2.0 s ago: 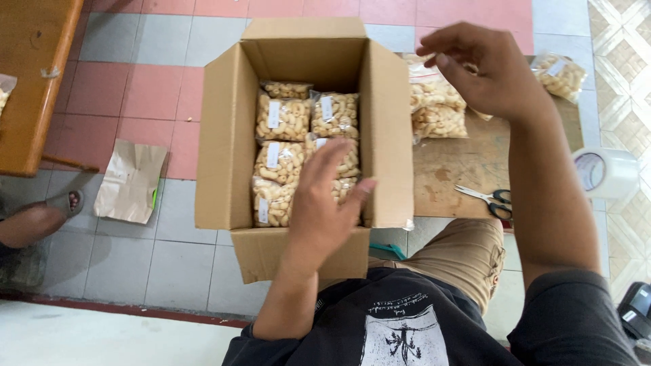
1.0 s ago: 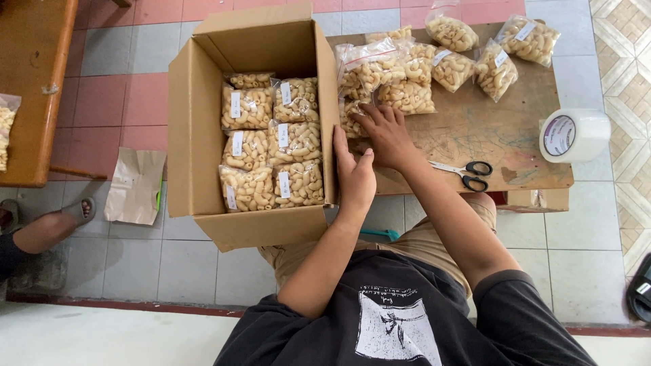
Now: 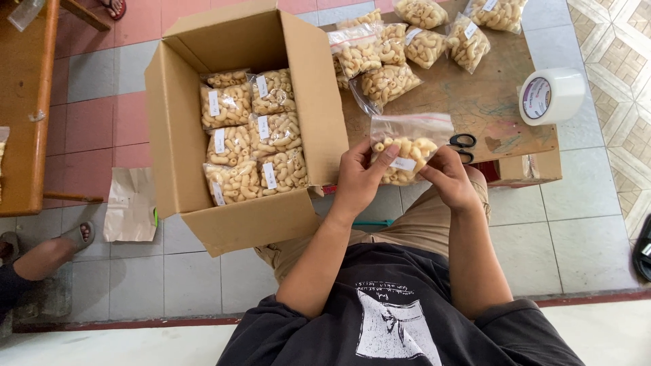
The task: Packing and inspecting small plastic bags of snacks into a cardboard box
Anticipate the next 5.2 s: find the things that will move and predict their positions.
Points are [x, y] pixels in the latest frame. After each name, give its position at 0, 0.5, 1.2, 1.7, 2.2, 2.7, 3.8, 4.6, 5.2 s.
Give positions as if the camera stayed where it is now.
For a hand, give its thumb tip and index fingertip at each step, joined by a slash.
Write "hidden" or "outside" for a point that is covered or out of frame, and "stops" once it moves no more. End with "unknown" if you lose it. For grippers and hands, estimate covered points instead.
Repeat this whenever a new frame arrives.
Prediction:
clear labeled bag of snacks: [407, 150] [392, 208] [367, 206] [356, 216] [362, 219] [384, 201] [380, 190] [367, 189] [245, 110]
left hand: [400, 151]/[399, 145] [385, 175]/[389, 176] [384, 184]/[382, 184] [389, 192]/[341, 155] [385, 197]/[363, 183] [390, 218]/[377, 175] [387, 212]/[370, 163] [372, 204]/[356, 166] [257, 143]/[207, 98]
right hand: [420, 168]/[414, 153] [420, 161]/[418, 166] [402, 177]/[431, 134] [378, 214]/[384, 174] [372, 219]/[380, 174] [395, 212]/[410, 165] [403, 190]/[416, 146] [380, 198]/[380, 154] [280, 113]/[263, 88]

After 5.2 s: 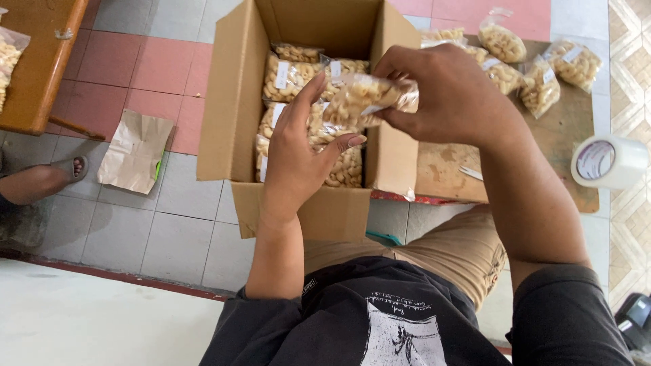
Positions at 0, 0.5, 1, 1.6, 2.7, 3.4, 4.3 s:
clear labeled bag of snacks: [366, 100] [328, 38] [326, 55] [328, 58] [348, 64] stops
clear labeled bag of snacks: [447, 113] [447, 113] [447, 113] [447, 113] [445, 106] [457, 115] [465, 220]
left hand: [362, 137]/[320, 75] [343, 134]/[311, 96] [329, 127]/[305, 90] [332, 126]/[305, 98] [466, 155]/[425, 123] [465, 174]/[433, 137] [486, 233]/[487, 214]
right hand: [387, 112]/[378, 81] [347, 31]/[331, 17] [336, 71]/[335, 53] [345, 65]/[347, 65] [431, 132]/[450, 102] [440, 152]/[451, 136] [508, 210]/[532, 198]

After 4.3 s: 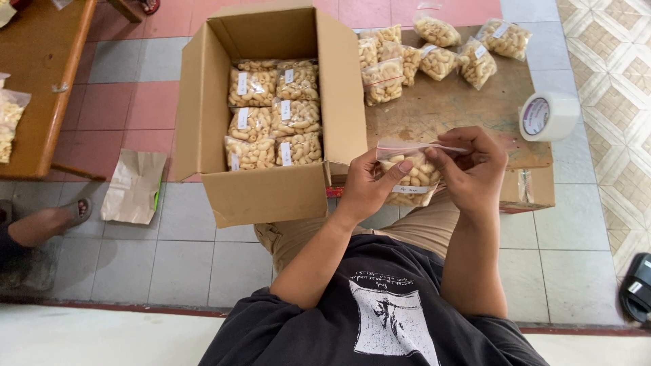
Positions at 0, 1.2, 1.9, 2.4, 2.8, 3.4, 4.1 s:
clear labeled bag of snacks: [410, 175] [396, 167] [407, 170] [400, 175] [396, 169] [390, 160] [358, 146]
left hand: [413, 171]/[413, 156] [389, 158]/[389, 158] [415, 189]/[386, 136] [410, 182]/[387, 150] [401, 182]/[378, 137] [392, 169]/[369, 131] [348, 151]/[328, 128]
right hand: [428, 149]/[446, 135] [415, 144]/[417, 147] [409, 166]/[402, 153] [403, 189]/[399, 152] [401, 186]/[418, 134] [406, 150]/[404, 135] [363, 146]/[374, 99]

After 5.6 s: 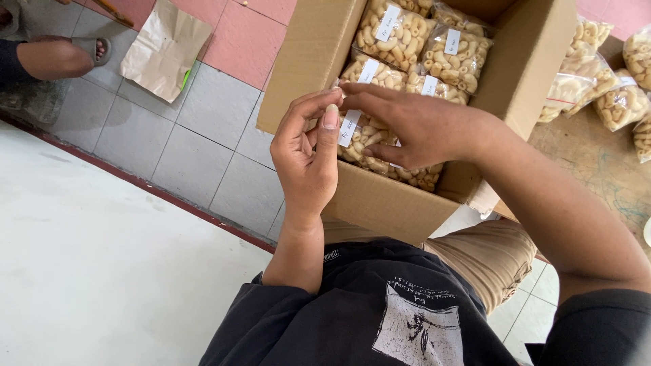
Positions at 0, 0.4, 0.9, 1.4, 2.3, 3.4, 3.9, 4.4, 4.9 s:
clear labeled bag of snacks: [572, 89] [572, 89] [572, 89] [572, 89] [588, 172] [560, 249] [555, 240] [561, 242] [555, 223]
left hand: [332, 112]/[339, 98] [352, 110]/[358, 93] [486, 140]/[490, 105] [580, 170]/[522, 124] [592, 235]/[609, 180] [589, 304]/[592, 240] [581, 285]/[571, 234] [579, 292]/[578, 246] [566, 277]/[551, 203]
right hand: [371, 154]/[336, 97] [360, 156]/[336, 107] [488, 161]/[481, 114] [628, 125]/[643, 107] [600, 181]/[619, 181] [600, 278]/[625, 251] [638, 273]/[609, 253] [643, 270]/[589, 269] [582, 268]/[621, 226]

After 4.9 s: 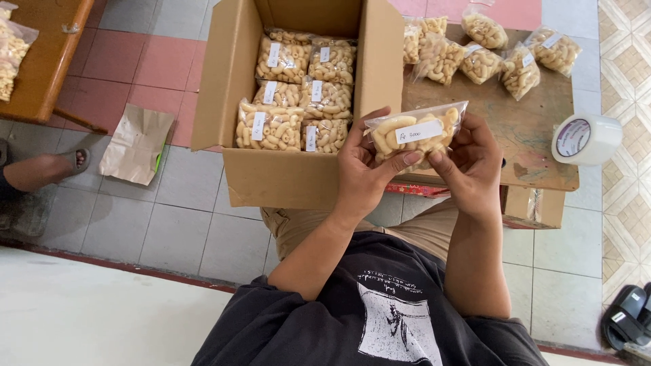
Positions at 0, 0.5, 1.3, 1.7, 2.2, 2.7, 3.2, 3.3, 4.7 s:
clear labeled bag of snacks: [415, 135] [317, 66] [269, 86] [267, 85] [271, 91] stops
clear labeled bag of snacks: [439, 59] [439, 59] [439, 59] [439, 59] [439, 59] [439, 59] [439, 59] [439, 59] [443, 86]
left hand: [415, 158]/[387, 112] [282, 105]/[257, 75] [283, 124]/[269, 101] [282, 125]/[270, 103] [291, 130]/[270, 108] [306, 108]/[277, 81] [464, 114]/[438, 82] [463, 111]/[428, 84] [448, 135]/[439, 109]
right hand: [432, 152]/[446, 115] [329, 60]/[332, 21] [261, 71]/[252, 51] [266, 93]/[252, 76] [272, 105]/[255, 81] [283, 82]/[268, 66] [440, 41]/[439, 25] [446, 61]/[451, 41] [447, 100]/[459, 92]

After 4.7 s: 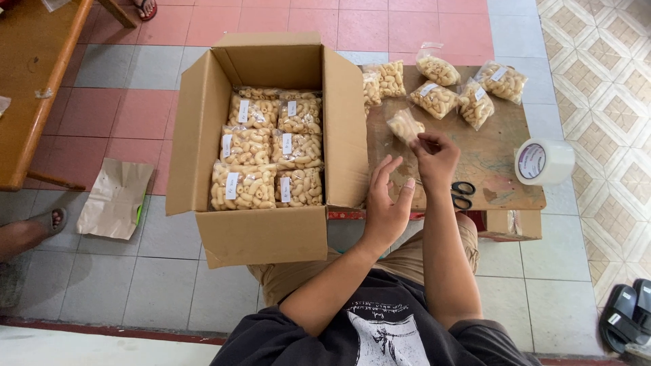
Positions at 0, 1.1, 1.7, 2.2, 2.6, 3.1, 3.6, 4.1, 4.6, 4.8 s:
clear labeled bag of snacks: [406, 127] [394, 214] [398, 199] [396, 201] [396, 204] [395, 204] [402, 200] [405, 220] [398, 234] [396, 237]
left hand: [412, 182]/[401, 157] [391, 202]/[389, 201] [396, 205]/[388, 201] [395, 201]/[388, 195] [384, 193]/[388, 204] [370, 196]/[383, 203] [372, 191]/[377, 194] [398, 206]/[394, 203] [375, 203]/[361, 193] [363, 200]/[350, 196]
right hand: [411, 141]/[420, 133] [397, 206]/[393, 193] [420, 181]/[419, 187] [409, 191]/[418, 183] [420, 190]/[435, 167] [424, 188]/[448, 161] [430, 182]/[466, 161] [420, 228]/[422, 222] [389, 232]/[390, 209] [379, 264]/[387, 210]

